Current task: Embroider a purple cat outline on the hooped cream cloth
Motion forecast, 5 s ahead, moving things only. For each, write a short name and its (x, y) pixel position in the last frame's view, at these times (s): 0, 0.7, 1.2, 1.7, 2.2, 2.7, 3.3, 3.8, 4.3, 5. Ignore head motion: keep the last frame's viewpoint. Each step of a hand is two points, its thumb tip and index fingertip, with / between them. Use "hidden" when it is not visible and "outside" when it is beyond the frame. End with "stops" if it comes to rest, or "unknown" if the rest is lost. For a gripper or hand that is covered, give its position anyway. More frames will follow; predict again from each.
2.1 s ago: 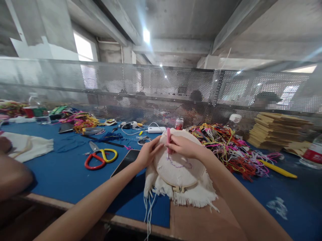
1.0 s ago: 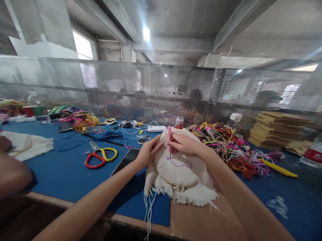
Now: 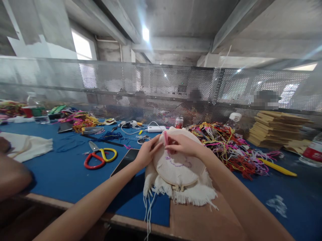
pink punch needle: (167, 142) (166, 143) (170, 135) (167, 141) (168, 135) (166, 142) (168, 135) (168, 142) (169, 136) (168, 138)
right hand: (166, 147)/(169, 147) (166, 149)/(169, 148) (168, 140)/(169, 141) (165, 147)/(168, 147) (166, 142)/(167, 142) (165, 150)/(167, 150) (166, 143)/(167, 143) (164, 152)/(167, 150) (165, 144)/(166, 143) (165, 147)/(166, 147)

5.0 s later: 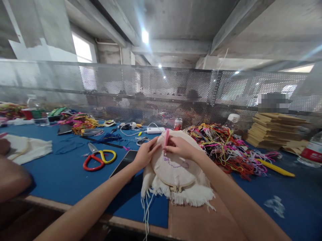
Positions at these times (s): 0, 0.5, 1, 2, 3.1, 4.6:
right hand: (163, 149)/(165, 148) (167, 142)/(168, 142) (165, 151)/(167, 149) (166, 151)/(167, 150) (165, 148)/(166, 148) (167, 144)/(167, 145)

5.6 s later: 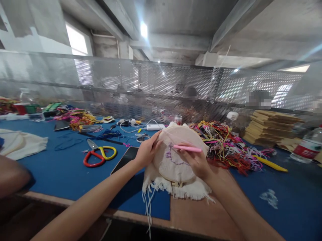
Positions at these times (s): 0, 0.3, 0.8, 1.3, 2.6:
pink punch needle: (187, 149) (193, 145) (188, 151) (187, 153) (240, 136)
purple yarn strand: (170, 137) (173, 138) (173, 141) (173, 141) (204, 155)
right hand: (182, 150)/(176, 147) (187, 147)/(181, 147) (183, 153)/(177, 154) (181, 159)/(182, 164) (235, 139)/(237, 143)

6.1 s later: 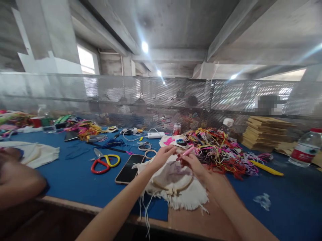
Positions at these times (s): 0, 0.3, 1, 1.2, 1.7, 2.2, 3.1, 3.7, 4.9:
pink punch needle: (186, 153) (183, 155) (174, 152) (168, 150) (168, 148) (177, 158) (176, 153) (171, 152) (182, 159)
purple yarn strand: hidden hidden (192, 146) (201, 148) (198, 153) (184, 160) (198, 146) (198, 153) (171, 152)
left hand: (178, 148)/(180, 151) (181, 160)/(186, 160) (174, 156)/(176, 156) (169, 151)/(171, 152) (170, 150)/(170, 149) (179, 162)/(181, 162) (176, 160)/(175, 161) (174, 157)/(173, 156) (156, 156)/(153, 158)
right hand: (180, 155)/(180, 155) (179, 160)/(179, 157) (215, 139)/(213, 140) (247, 145)/(245, 143) (225, 145)/(223, 149) (188, 152)/(188, 169) (215, 138)/(216, 143) (201, 145)/(205, 157) (176, 161)/(177, 161)

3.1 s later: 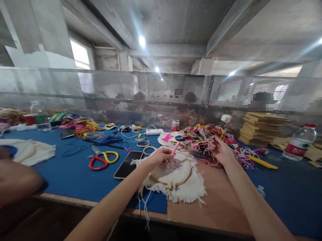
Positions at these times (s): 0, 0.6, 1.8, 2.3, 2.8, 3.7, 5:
embroidery hoop with cream cloth: (171, 171) (171, 171) (170, 171) (171, 170) (173, 161) stops
pink punch needle: (174, 150) (170, 149) (180, 155) (179, 153) (189, 151) (188, 155) (214, 135)
purple yarn strand: (196, 143) (196, 150) (169, 148) (169, 148) (179, 140) (178, 139) (185, 141)
left hand: (175, 157)/(174, 157) (172, 154)/(172, 153) (155, 153)/(151, 155) (156, 148)/(156, 152) (158, 143)/(157, 144) stops
right hand: (213, 135)/(214, 139) (199, 142)/(203, 153) (174, 158)/(176, 158) (172, 157)/(173, 161) (181, 153)/(180, 156) (179, 160)/(179, 160) (215, 128)/(215, 140)

